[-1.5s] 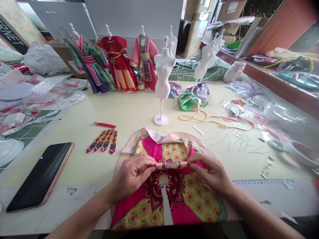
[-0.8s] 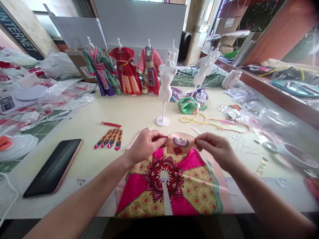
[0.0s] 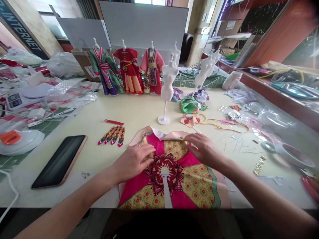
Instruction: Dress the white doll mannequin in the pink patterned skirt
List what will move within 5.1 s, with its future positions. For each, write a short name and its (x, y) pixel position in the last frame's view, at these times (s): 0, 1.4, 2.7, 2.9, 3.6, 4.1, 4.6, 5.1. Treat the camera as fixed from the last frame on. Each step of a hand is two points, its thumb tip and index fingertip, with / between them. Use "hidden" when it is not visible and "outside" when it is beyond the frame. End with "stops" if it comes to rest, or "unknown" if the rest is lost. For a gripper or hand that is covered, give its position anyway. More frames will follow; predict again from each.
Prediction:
pink patterned skirt: (169, 173) (166, 165) (169, 169) (170, 169) (170, 166) (169, 166) (169, 170) (170, 171)
left hand: (153, 159)/(157, 150) (130, 161)/(133, 148) (120, 192)/(128, 176) (147, 216)/(155, 191) (146, 190)/(152, 197) (144, 189)/(149, 203) (155, 201)/(162, 186) (151, 184)/(160, 174)
right hand: (187, 145)/(183, 141) (199, 153)/(193, 145) (193, 220)/(179, 214) (189, 213)/(181, 202) (200, 183)/(196, 188) (207, 176)/(200, 176) (193, 192)/(186, 192) (188, 212)/(180, 212)

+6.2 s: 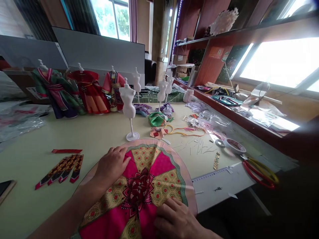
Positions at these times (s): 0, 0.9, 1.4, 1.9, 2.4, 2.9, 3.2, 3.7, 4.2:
pink patterned skirt: (138, 189) (136, 193) (135, 196) (116, 208) (103, 204) (101, 165) (127, 155) (127, 158) (125, 160)
left hand: (129, 155)/(129, 150) (127, 160)/(127, 151) (136, 163)/(137, 161) (113, 164)/(120, 136) (90, 147)/(96, 102) (31, 131)/(2, 91) (90, 134)/(72, 111) (104, 128)/(95, 110) (98, 129)/(90, 110)
right hand: (154, 226)/(156, 224) (154, 224)/(154, 225) (154, 225)/(152, 227) (178, 195)/(176, 176) (145, 215)/(123, 185) (170, 152)/(168, 150) (172, 137)/(171, 133) outside/(149, 211) (184, 168)/(179, 168)

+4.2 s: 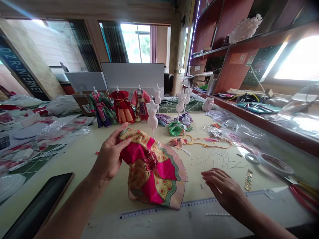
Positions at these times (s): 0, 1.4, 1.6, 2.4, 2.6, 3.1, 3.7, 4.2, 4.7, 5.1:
pink patterned skirt: (152, 166) (152, 174) (152, 174) (153, 174) (153, 175) (153, 174) stops
left hand: (134, 138)/(127, 123) (136, 157)/(136, 150) (137, 157)/(136, 152) (139, 158)/(138, 152) (139, 159)/(138, 154) stops
right hand: (208, 182)/(202, 181) (147, 124)/(145, 120) (147, 124)/(146, 119) unknown

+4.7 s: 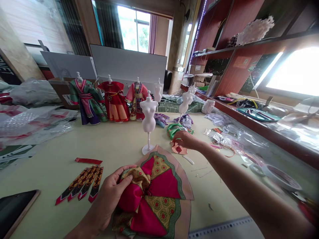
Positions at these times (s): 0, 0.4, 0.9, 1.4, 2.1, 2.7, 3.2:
pink patterned skirt: (153, 193) (153, 192) (152, 193) (153, 193) (152, 211) (150, 214) (151, 214)
left hand: (137, 173)/(135, 164) (137, 172)/(135, 165) (137, 173)/(135, 164) (137, 173)/(136, 165) (134, 188)/(136, 165) (93, 197)/(72, 144) (119, 167)/(113, 135)
right hand: (176, 140)/(173, 142) (180, 136)/(177, 137) (185, 152)/(184, 153) (188, 149)/(188, 153) (158, 181)/(144, 176) (201, 163)/(196, 157) unknown

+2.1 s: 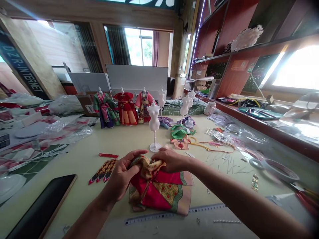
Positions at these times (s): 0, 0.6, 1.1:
pink patterned skirt: (159, 184) (156, 176) (158, 183)
left hand: (145, 163)/(146, 151) (124, 160)/(108, 134) (135, 150)/(129, 130)
right hand: (162, 167)/(152, 163) (191, 146)/(189, 145) unknown

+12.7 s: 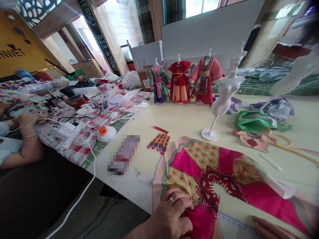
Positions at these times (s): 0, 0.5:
left hand: (195, 232)/(188, 227) (187, 213)/(192, 219)

